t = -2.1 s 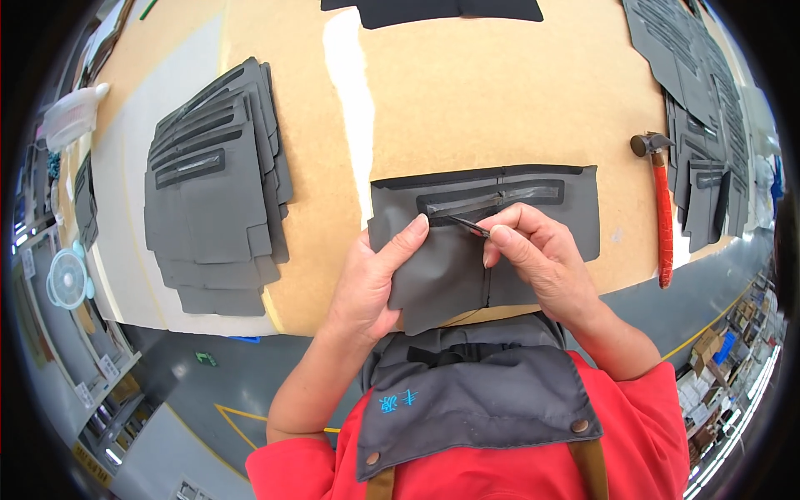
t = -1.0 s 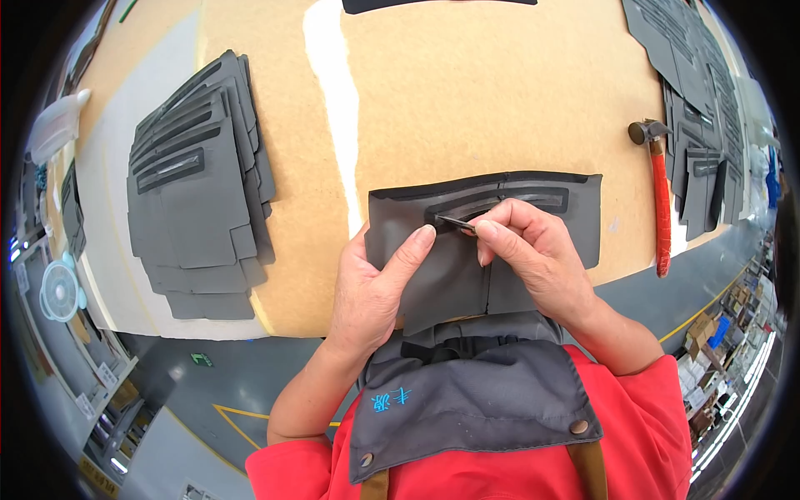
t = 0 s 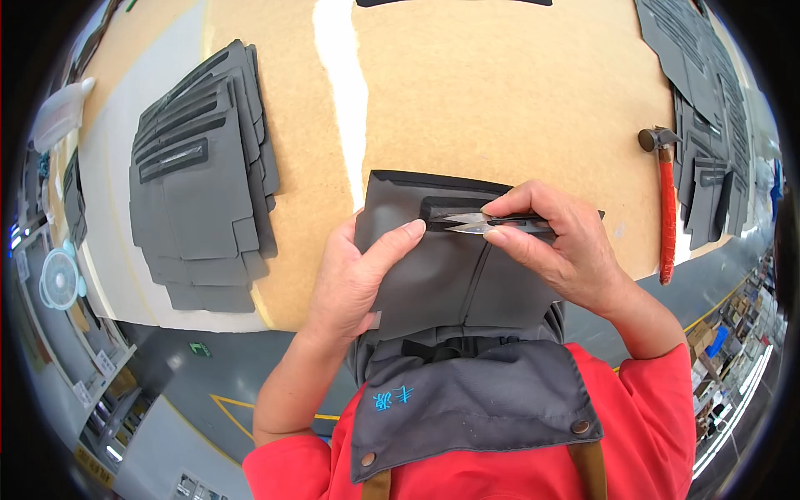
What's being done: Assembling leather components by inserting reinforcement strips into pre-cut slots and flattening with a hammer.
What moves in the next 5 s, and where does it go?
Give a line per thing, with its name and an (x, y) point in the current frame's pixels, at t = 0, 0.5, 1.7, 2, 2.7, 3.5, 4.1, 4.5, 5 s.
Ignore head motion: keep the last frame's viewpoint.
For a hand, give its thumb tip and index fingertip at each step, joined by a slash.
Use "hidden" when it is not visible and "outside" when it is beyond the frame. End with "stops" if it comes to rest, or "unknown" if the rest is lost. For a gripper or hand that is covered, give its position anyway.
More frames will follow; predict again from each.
metal thread snips: (498, 224) (495, 223) (493, 225) (508, 206) (562, 110) stops
left hand: (416, 226)/(417, 207) (426, 230)/(426, 206) (431, 234)/(427, 210) (422, 231)/(420, 210) (408, 236)/(385, 223) (396, 212)/(388, 213) (389, 210)/(382, 214) (383, 207)/(367, 199) (395, 201)/(379, 196)
right hand: (494, 236)/(498, 212) (489, 237)/(497, 211) (492, 237)/(503, 214) (513, 214)/(517, 188) (427, 208)/(433, 203) (435, 207)/(431, 195) (446, 233)/(437, 218) (448, 235)/(434, 218) (461, 226)/(450, 208)

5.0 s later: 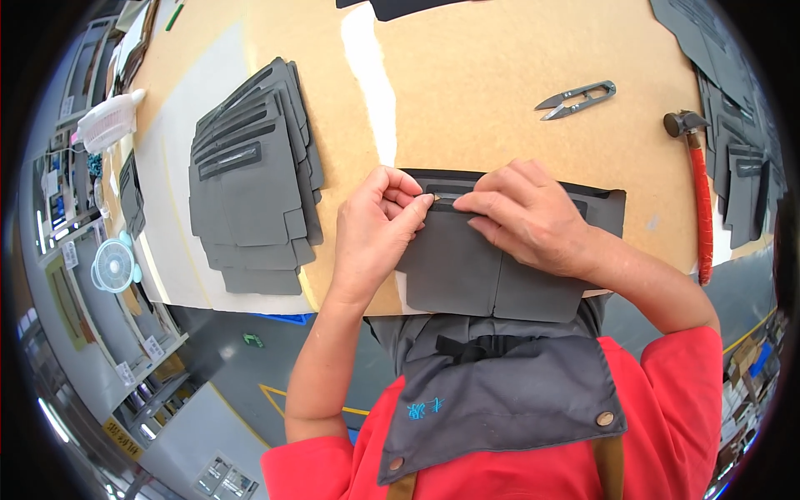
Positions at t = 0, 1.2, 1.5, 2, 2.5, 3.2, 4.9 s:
gray leather panel with slot: (490, 254) (489, 242) (494, 236) (492, 237) (491, 241) (485, 237) (501, 223)
left hand: (427, 197)/(412, 193) (507, 184)/(502, 176) (519, 185)/(519, 184) (521, 188)/(525, 188) (523, 189)/(529, 191) (519, 183)/(523, 175) unknown
right hand: (487, 219)/(473, 200) (557, 160)/(562, 137) (546, 186)/(549, 174) (534, 197)/(549, 178) (538, 196)/(553, 180) (547, 176)/(555, 171) (553, 165)/(566, 158)

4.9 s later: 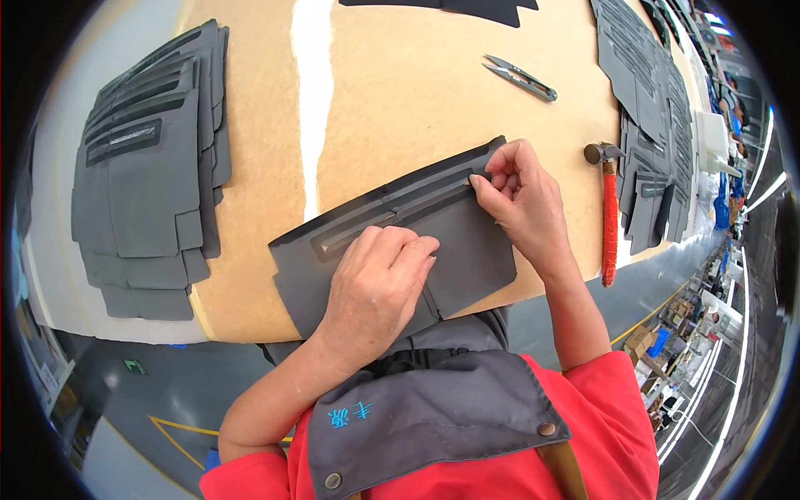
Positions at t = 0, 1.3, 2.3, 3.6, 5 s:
gray leather panel with slot: (419, 235) (422, 243) (413, 248) (404, 252) (405, 251)
right hand: (479, 180)/(492, 174) (422, 181)/(435, 154) (404, 209)/(385, 192) (402, 216)/(373, 185) (429, 227)/(415, 211)

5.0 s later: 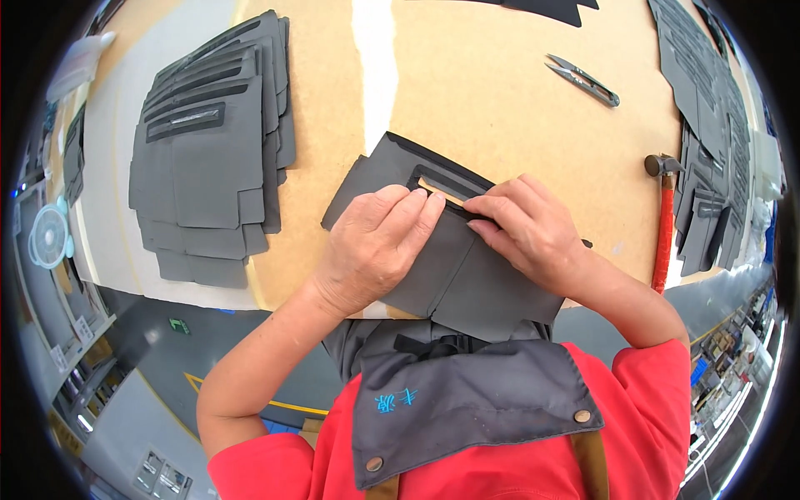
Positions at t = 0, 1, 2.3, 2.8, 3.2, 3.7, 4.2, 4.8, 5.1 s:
gray leather panel with slot: (460, 244) (455, 248) (466, 262) (468, 266) (465, 265) (455, 261) (455, 257) (450, 258) (447, 258)
left hand: (409, 230)/(438, 198) (411, 242)/(441, 207) (431, 261)/(462, 229) (438, 264)/(468, 229) (443, 265)/(474, 229) (459, 271)/(482, 234) (467, 276)/(497, 243) (474, 286)/(506, 256) (474, 286)/(507, 258)
right hand: (486, 223)/(473, 205) (492, 237)/(475, 209) (502, 250)/(486, 230) (510, 256)/(494, 237) (509, 250)/(504, 236) (517, 251)/(517, 241) (527, 257)/(525, 247) (544, 264)/(529, 252) (549, 278)/(533, 261)

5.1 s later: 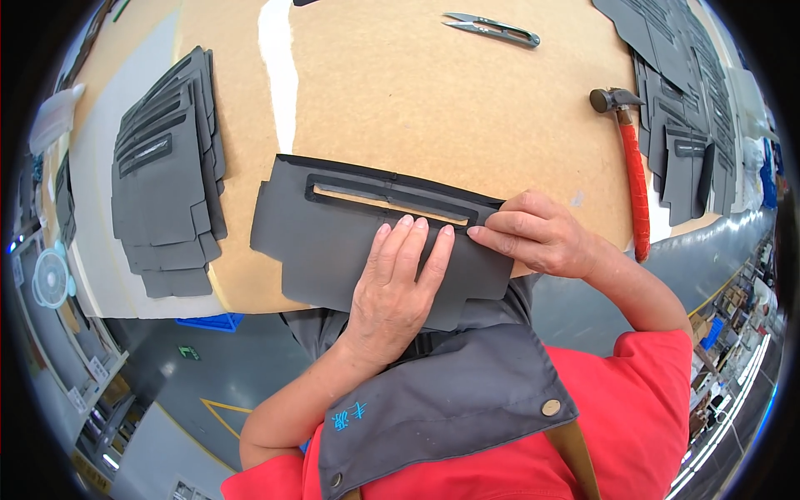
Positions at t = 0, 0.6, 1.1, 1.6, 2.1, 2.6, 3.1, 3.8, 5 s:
gray leather panel with slot: (388, 240) (370, 162) (393, 141) (384, 140) (388, 147) (395, 148) (385, 149) (378, 149) (386, 160)
left hand: (423, 265)/(450, 231) (360, 231)/(392, 204) (304, 179)/(303, 164) (323, 213)/(311, 212) (323, 214)/(313, 210) (324, 215)/(315, 209) (317, 235)/(331, 210) (327, 244)/(333, 211) (360, 265)/(371, 225)
right hand: (506, 247)/(478, 230) (431, 151)/(430, 139) (385, 208)/(387, 198) (367, 211)/(362, 204) (382, 222)/(351, 210) (374, 223)/(350, 207) (388, 220)/(365, 209) (406, 218)/(371, 207) (430, 232)/(405, 222)

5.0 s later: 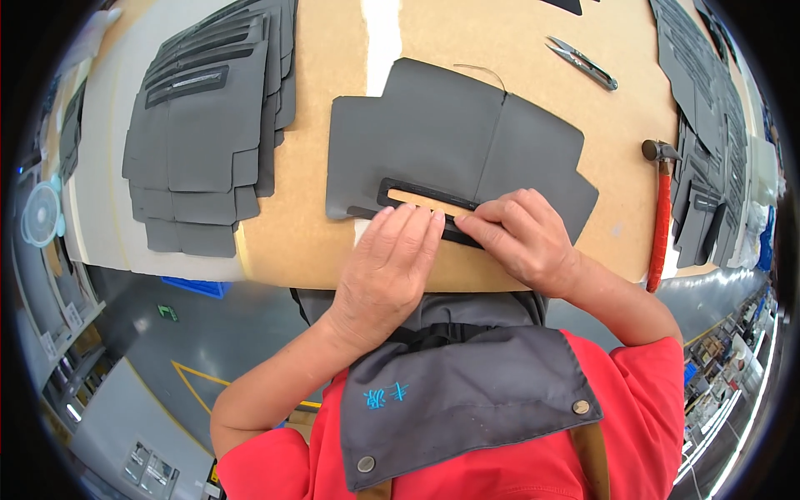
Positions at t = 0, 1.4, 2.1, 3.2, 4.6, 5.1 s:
gray leather panel with slot: (462, 152) (471, 167) (472, 166) (470, 169) (480, 152) (480, 152)
red-handled hammer: (664, 207) (664, 207) (664, 207) (664, 207) (664, 207) (629, 252)
left hand: (411, 251)/(436, 213) (431, 265)/(456, 233) (418, 261)/(457, 230) (450, 268)/(486, 237) (485, 266)/(524, 235) (436, 252)/(442, 220)
right hand: (486, 231)/(472, 217) (501, 251)/(485, 228) (505, 252)/(489, 234) (523, 254)/(508, 241) (609, 213)/(626, 196) (599, 261)/(627, 230)

